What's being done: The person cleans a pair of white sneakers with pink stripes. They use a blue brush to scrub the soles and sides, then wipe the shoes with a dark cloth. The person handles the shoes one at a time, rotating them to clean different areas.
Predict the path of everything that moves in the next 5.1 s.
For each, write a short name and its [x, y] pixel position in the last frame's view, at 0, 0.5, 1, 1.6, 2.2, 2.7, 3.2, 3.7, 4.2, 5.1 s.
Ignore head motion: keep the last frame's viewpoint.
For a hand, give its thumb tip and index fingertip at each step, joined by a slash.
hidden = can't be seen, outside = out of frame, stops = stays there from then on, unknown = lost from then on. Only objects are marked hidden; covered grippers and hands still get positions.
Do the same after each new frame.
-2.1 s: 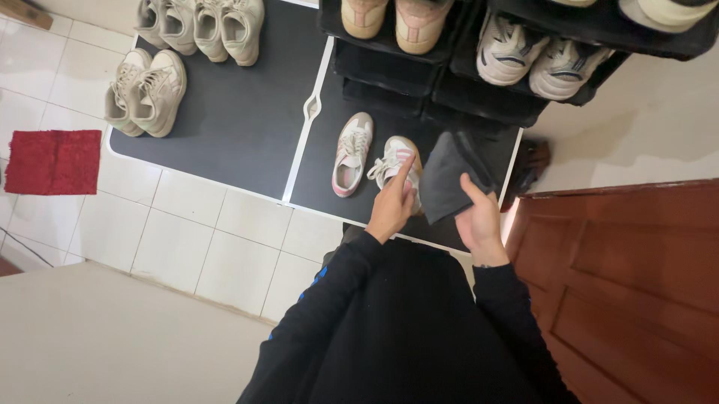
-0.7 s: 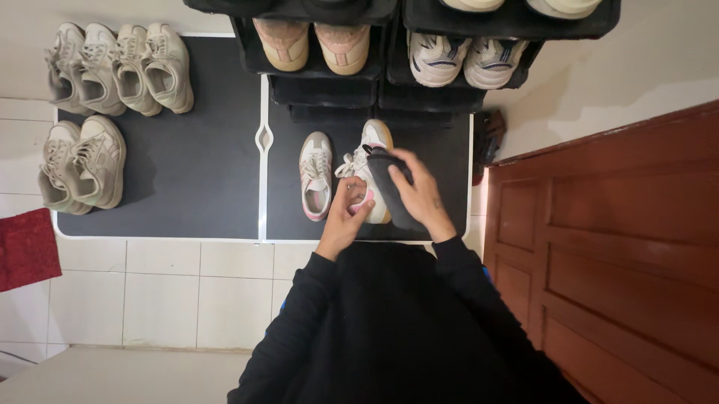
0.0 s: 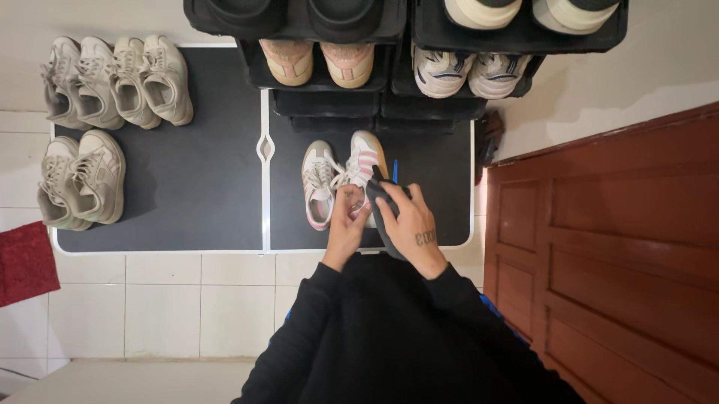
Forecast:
white sneaker with pink stripes: [365, 174] [370, 182] [371, 182] [370, 184] [354, 195] [355, 196] [355, 186] [357, 189] [365, 186] [368, 177]
dark gray cloth with yellow inside: [385, 208] [390, 192] [387, 187] [402, 220] [384, 215] [380, 213] [387, 199] [384, 206] [428, 167] [398, 192]
left hand: [369, 209]/[359, 195] [380, 209]/[374, 199] [377, 210]/[372, 201] [369, 199]/[355, 185] [363, 204]/[373, 205] [368, 207]/[371, 203] [374, 206]/[378, 200] [373, 206]/[376, 202] [364, 209]/[368, 200] [379, 208]/[380, 201]
right hand: [380, 196]/[384, 180] [389, 175]/[394, 162] [382, 169]/[387, 155] [402, 204]/[406, 186] [380, 203]/[389, 188] [373, 202]/[380, 192] [379, 193]/[387, 183] [377, 197]/[385, 186] [434, 136]/[440, 134] [388, 181]/[397, 174]

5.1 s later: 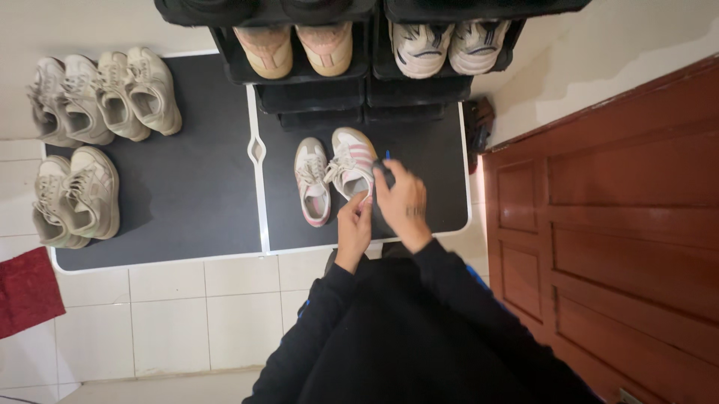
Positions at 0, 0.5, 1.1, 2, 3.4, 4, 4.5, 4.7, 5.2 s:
white sneaker with pink stripes: [355, 165] [350, 178] [365, 171] [361, 163] [378, 163] [391, 180] [395, 198] [396, 198] [385, 174]
dark gray cloth with yellow inside: [385, 176] [381, 157] [408, 183] [385, 192] [449, 247] [430, 216] [415, 212] [410, 212] [410, 193]
left hand: [368, 196]/[369, 188] [367, 208]/[369, 202] [361, 202]/[367, 193] [374, 188]/[378, 183] [334, 187]/[356, 168] [350, 186]/[366, 170] [361, 180]/[372, 171] [367, 181]/[375, 170] [349, 187]/[361, 176]
right hand: [374, 166]/[383, 159] [372, 145]/[379, 138] [411, 152]/[413, 147] [377, 179]/[387, 166] [436, 223]/[441, 211] [408, 220]/[426, 148] [386, 207]/[398, 185] [384, 201]/[403, 189] [392, 198]/[377, 159]

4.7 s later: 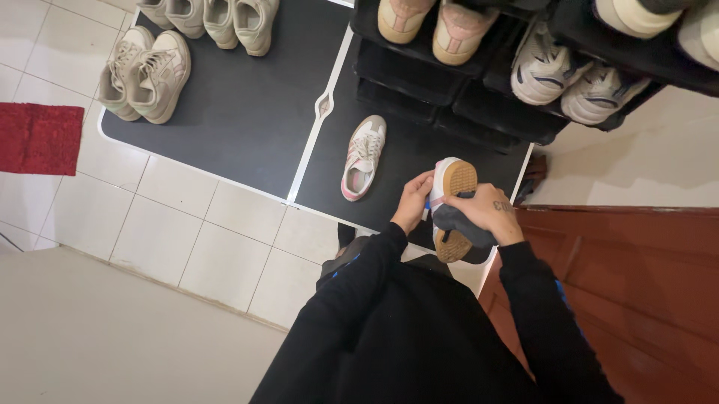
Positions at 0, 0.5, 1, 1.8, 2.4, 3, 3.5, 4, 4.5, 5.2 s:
white sneaker with pink stripes: [452, 205] [453, 178] [443, 188] [440, 191] [440, 185] [435, 182] [435, 162] [430, 182] [442, 175] [428, 179]
dark gray cloth with yellow inside: [462, 222] [472, 204] [480, 204] [470, 169] [486, 167] [481, 191] [482, 177] [486, 163] [520, 202] [476, 187]
left hand: [431, 178]/[442, 172] [411, 175]/[426, 172] [408, 173]/[421, 174] [438, 174]/[451, 176] [456, 188]/[462, 192] [458, 183]/[464, 187] [452, 165]/[458, 171] [455, 194]/[454, 201] [434, 173]/[444, 168] [444, 181]/[449, 184]
right hand: [445, 200]/[464, 199] [453, 200]/[459, 159] [451, 210]/[452, 166] [468, 166]/[487, 149] [489, 138]/[501, 142] [478, 171]/[490, 166] [469, 171]/[486, 160] [490, 136]/[499, 131] [548, 189]/[526, 173] [455, 183]/[472, 171]

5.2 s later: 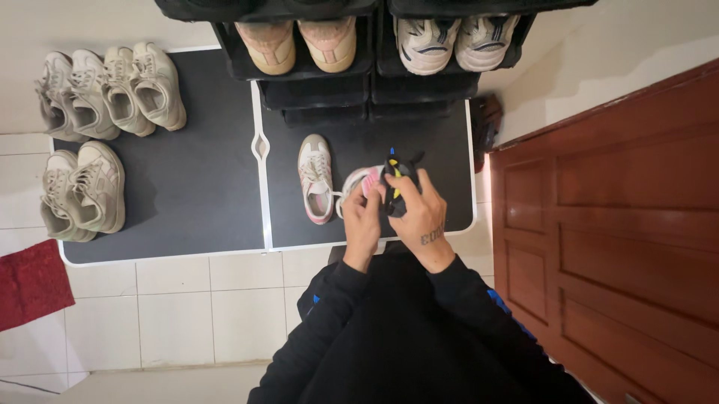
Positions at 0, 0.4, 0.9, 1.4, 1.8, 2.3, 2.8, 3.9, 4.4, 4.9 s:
white sneaker with pink stripes: [362, 186] [362, 177] [367, 175] [385, 206] [365, 180] [372, 213] [390, 226] [391, 228] [394, 233] [387, 232]
dark gray cloth with yellow inside: [400, 183] [400, 157] [387, 188] [412, 162] [403, 164] [379, 191] [395, 167] [398, 209] [386, 167] [394, 214]
left hand: [377, 182]/[384, 181] [394, 199]/[391, 198] [361, 162]/[373, 168] [370, 172]/[381, 164] [374, 186]/[375, 181] [352, 169]/[364, 173] [373, 180]/[390, 186] [372, 183]/[393, 194] [380, 188]/[393, 202] [367, 185]/[386, 192]
right hand: [379, 187]/[389, 170] [380, 142]/[389, 137] [370, 198]/[377, 178] [402, 155]/[417, 122] [399, 150]/[403, 132] [365, 195]/[373, 180] [381, 154]/[389, 147] [394, 215]/[395, 192] [370, 160]/[376, 147] [392, 221]/[390, 201]

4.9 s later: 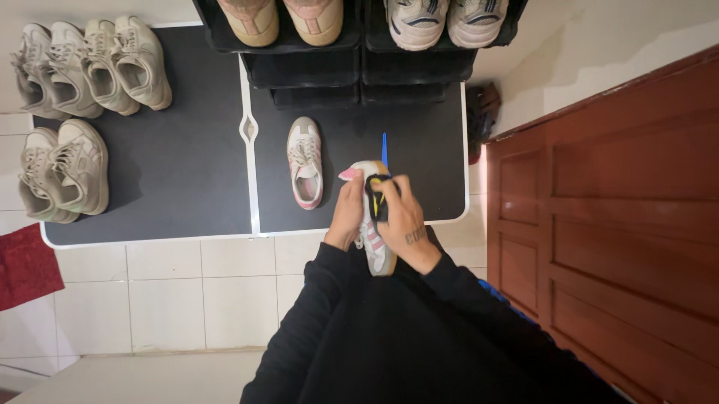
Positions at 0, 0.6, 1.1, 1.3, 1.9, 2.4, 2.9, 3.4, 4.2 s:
white sneaker with pink stripes: [374, 219] [380, 218] [369, 211] [373, 209] [381, 215] [376, 215] [356, 202] [369, 193] [364, 158]
dark gray cloth with yellow inside: [379, 198] [372, 146] [376, 195] [376, 195] [379, 150] [366, 165] [398, 234] [400, 155] [409, 138]
left hand: [355, 170]/[375, 179] [368, 173]/[378, 192] [347, 164]/[371, 168] [357, 165]/[376, 173] [374, 170]/[381, 192] [354, 172]/[373, 169] [325, 163]/[347, 159] [353, 184]/[374, 170] [353, 171]/[356, 154]
right hand: [376, 205]/[375, 184] [361, 144]/[367, 128] [377, 216]/[365, 179] [378, 210]/[370, 180] [361, 146]/[365, 139] [372, 179]/[358, 145] [394, 239]/[381, 224] [386, 214]/[378, 153] [370, 187]/[387, 137]

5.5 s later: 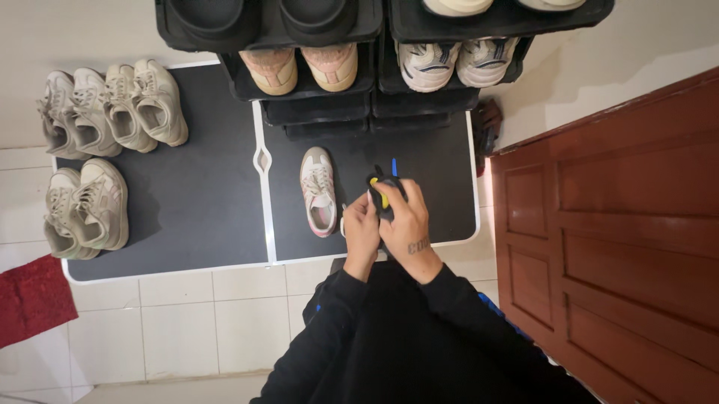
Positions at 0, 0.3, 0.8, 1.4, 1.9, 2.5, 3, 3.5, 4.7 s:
white sneaker with pink stripes: [368, 213] [358, 210] [361, 205] [394, 205] [372, 207] [379, 197] [402, 189] [387, 203] [395, 224]
dark gray cloth with yellow inside: [385, 195] [400, 174] [398, 189] [444, 166] [421, 181] [421, 181] [458, 184] [447, 173] [434, 249]
left hand: [375, 192]/[387, 193] [390, 203]/[396, 214] [384, 194]/[388, 201] [395, 209]/[401, 210] [401, 204]/[406, 207] [400, 198]/[408, 198] [403, 195]/[409, 190] [400, 207]/[407, 209] [360, 202]/[374, 183]
right hand: [383, 204]/[377, 180] [397, 169]/[397, 151] [395, 191]/[394, 165] [444, 138]/[453, 132] [422, 167]/[427, 152] [417, 176]/[420, 149] [452, 163]/[460, 149] [439, 169]/[445, 151] [427, 240]/[396, 211]

